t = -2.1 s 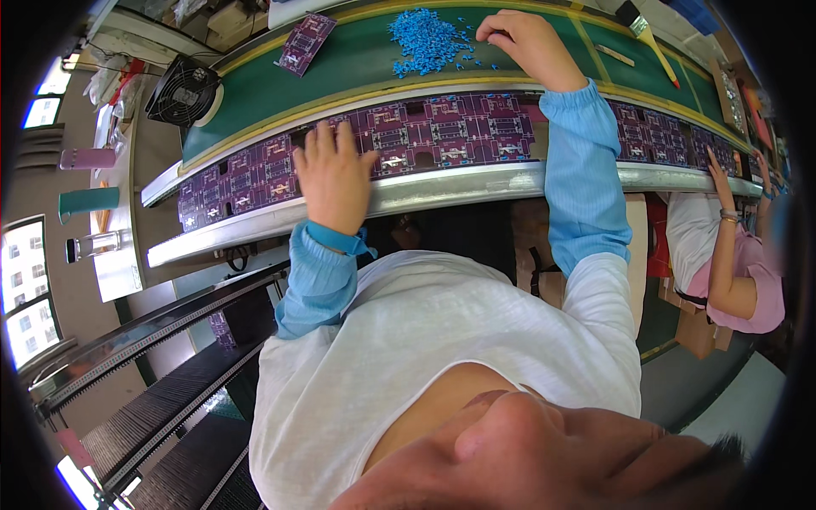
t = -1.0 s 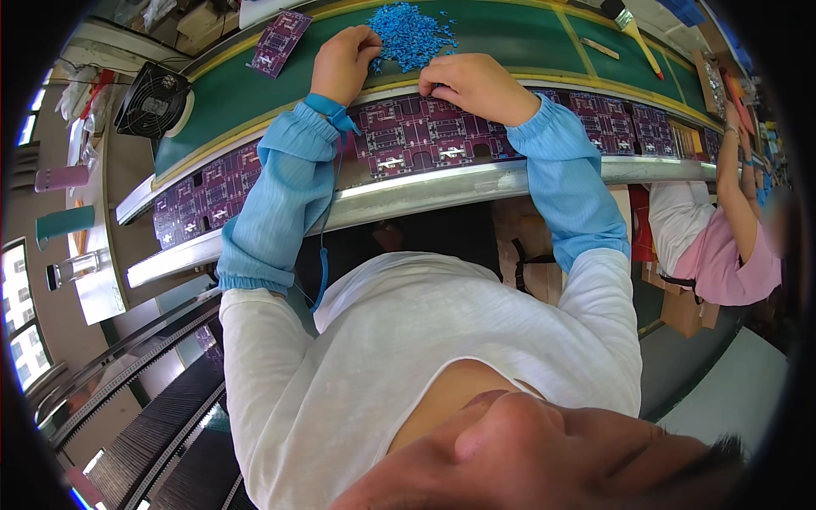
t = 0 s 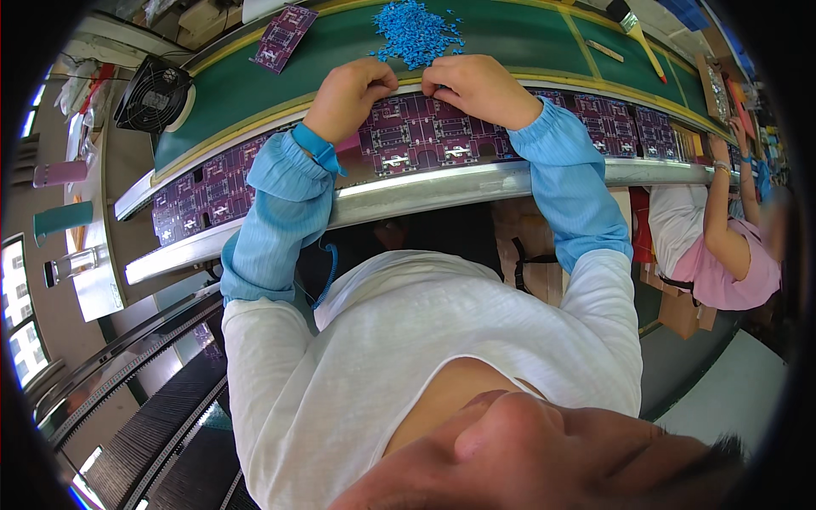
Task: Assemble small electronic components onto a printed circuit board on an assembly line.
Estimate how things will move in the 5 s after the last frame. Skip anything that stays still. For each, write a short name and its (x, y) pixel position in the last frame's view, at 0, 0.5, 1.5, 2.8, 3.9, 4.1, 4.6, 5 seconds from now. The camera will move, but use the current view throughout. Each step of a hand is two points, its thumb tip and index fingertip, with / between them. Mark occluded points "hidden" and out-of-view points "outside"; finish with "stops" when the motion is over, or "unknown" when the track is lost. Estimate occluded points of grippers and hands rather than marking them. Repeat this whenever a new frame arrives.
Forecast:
left hand: (385, 91)/(389, 83) (395, 96)/(398, 86) (366, 69)/(372, 66) (372, 98)/(379, 87) (385, 55)/(379, 47) (391, 51)/(383, 45) (390, 49)/(382, 46) (383, 45)/(381, 39)
right hand: (435, 95)/(429, 89) (451, 58)/(442, 51) (451, 75)/(445, 69) (454, 81)/(445, 75) (444, 113)/(436, 105) (443, 133)/(436, 129) (447, 157)/(441, 156) (450, 159)/(443, 158)

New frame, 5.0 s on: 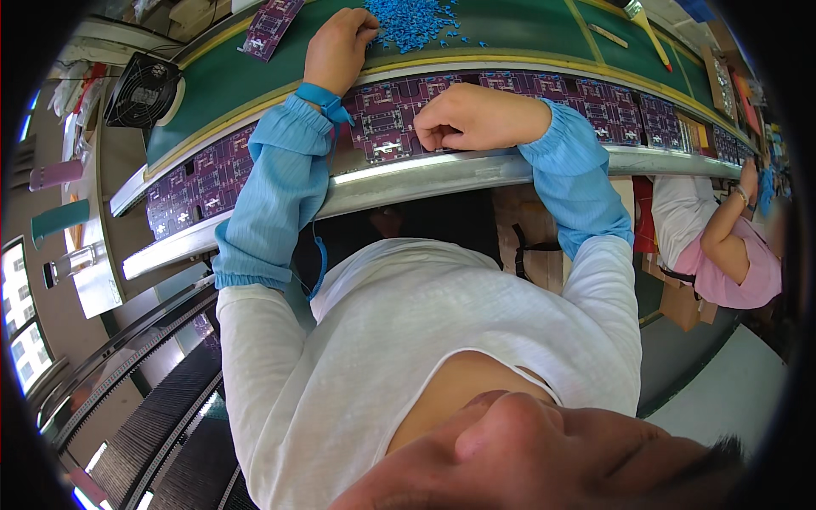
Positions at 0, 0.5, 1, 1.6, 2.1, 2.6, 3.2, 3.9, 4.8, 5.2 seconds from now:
purple circuit board panel: (523, 87) (523, 87) (523, 87) (523, 87) (523, 87) (523, 87) (523, 87) (523, 87) (523, 87) (528, 110)
left hand: (374, 30)/(371, 23) (374, 33)/(369, 26) (397, 150)/(400, 138) (392, 152)/(398, 137) (370, 42)/(365, 36) (349, 54)/(348, 49) (377, 152)/(381, 141) (379, 156)/(386, 144) (345, 118)/(342, 113) (349, 123)/(346, 118)
right hand: (444, 145)/(436, 144) (461, 33)/(463, 23) (440, 8)/(445, 5) (440, 9)/(445, 5) (448, 10)/(453, 7) (446, 5)/(448, 4) (451, 5)/(450, 5) (451, 10)/(454, 9) (493, 138)/(487, 132) (470, 144)/(464, 139)

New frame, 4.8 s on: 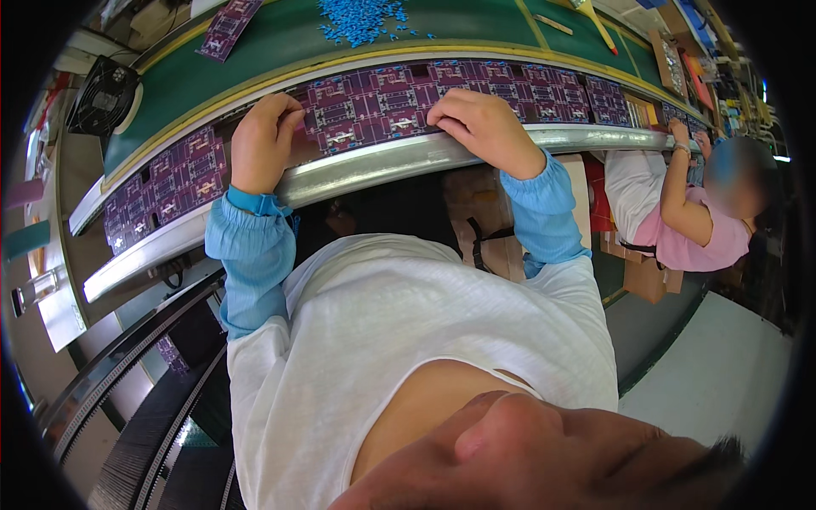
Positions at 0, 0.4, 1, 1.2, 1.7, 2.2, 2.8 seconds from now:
purple circuit board panel: (369, 108) (366, 110) (362, 96) (379, 100) (530, 80) (545, 81) (545, 81)
purple circuit board panel: (186, 173) (186, 173) (186, 173) (186, 173) (187, 176) (355, 114) (381, 107)
purple circuit board panel: (127, 214) (127, 214) (127, 214) (127, 214) (139, 202) (244, 148) (216, 150)
purple circuit board panel: (481, 84) (470, 93) (490, 91) (509, 91) (627, 97) (607, 87) (607, 87)
left hand: (297, 114)/(294, 109) (301, 119)/(298, 114) (289, 113)/(288, 108) (256, 113)/(255, 110) (114, 202)/(104, 211) (209, 157)/(194, 148) (326, 27)/(319, 25)
right hand: (442, 123)/(436, 118) (420, 131)/(414, 127) (349, 148)/(342, 143) (317, 166)/(313, 157) (457, 114)/(459, 111) (497, 64)/(502, 63) (435, 46)/(434, 44)

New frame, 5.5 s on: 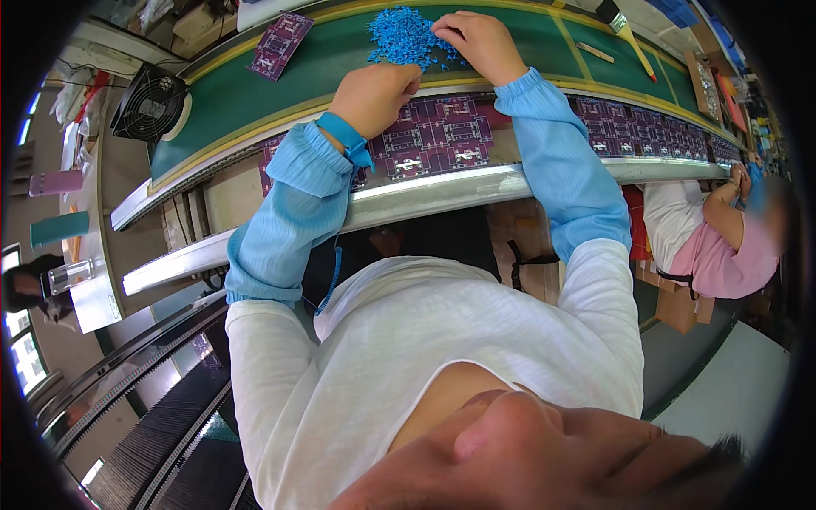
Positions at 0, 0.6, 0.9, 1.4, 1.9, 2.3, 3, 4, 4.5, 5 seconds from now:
left hand: (404, 96)/(408, 88) (410, 97)/(413, 85) (381, 60)/(375, 49) (377, 52)/(376, 46) (370, 63)/(373, 55) (376, 87)/(383, 76) (386, 97)/(390, 88) (396, 71)/(392, 54) (391, 53)/(387, 49) (386, 52)/(389, 46)
right hand: (438, 33)/(437, 25) (439, 31)/(438, 25) (455, 40)/(452, 34) (462, 96)/(458, 93) unknown

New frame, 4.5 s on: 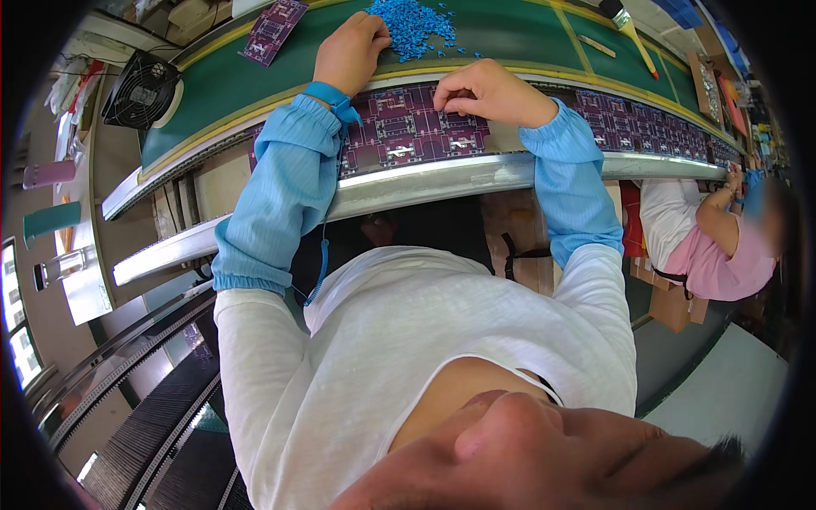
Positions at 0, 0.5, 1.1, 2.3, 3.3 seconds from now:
left hand: (386, 39)/(382, 35) (381, 38)/(384, 32) (378, 37)/(380, 33) (411, 147)/(419, 141) (408, 151)/(414, 143)
right hand: (447, 111)/(443, 107) (451, 126)/(448, 123) (459, 148)/(454, 148) (480, 47)/(487, 48) (474, 46)/(472, 44)

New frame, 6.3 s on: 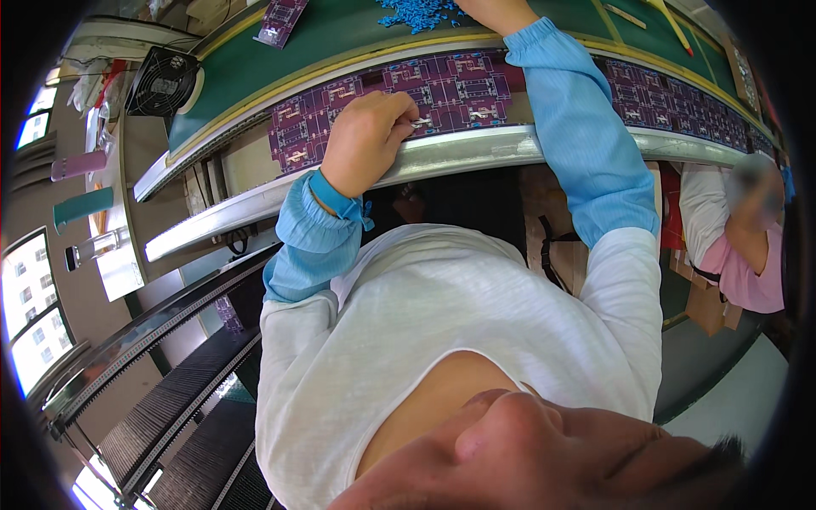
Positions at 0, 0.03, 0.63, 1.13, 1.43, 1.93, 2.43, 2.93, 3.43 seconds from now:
purple circuit board panel: (447, 93) (447, 93) (447, 93) (447, 93) (464, 93) (543, 88) stops
purple circuit board panel: (315, 124) (315, 124) (315, 124) (320, 121) (350, 113) (435, 95) stops
left hand: (406, 127)/(411, 116) (406, 127)/(412, 116) (409, 128)/(412, 117) (348, 117)/(348, 95) (324, 124)/(314, 103) (383, 40)/(376, 13) (386, 8)/(380, 4) (381, 6)/(378, 1) (379, 6)/outside
right hand: outside outside outside outside outside (470, 20)/(470, 18) (470, 41)/(473, 40) stops

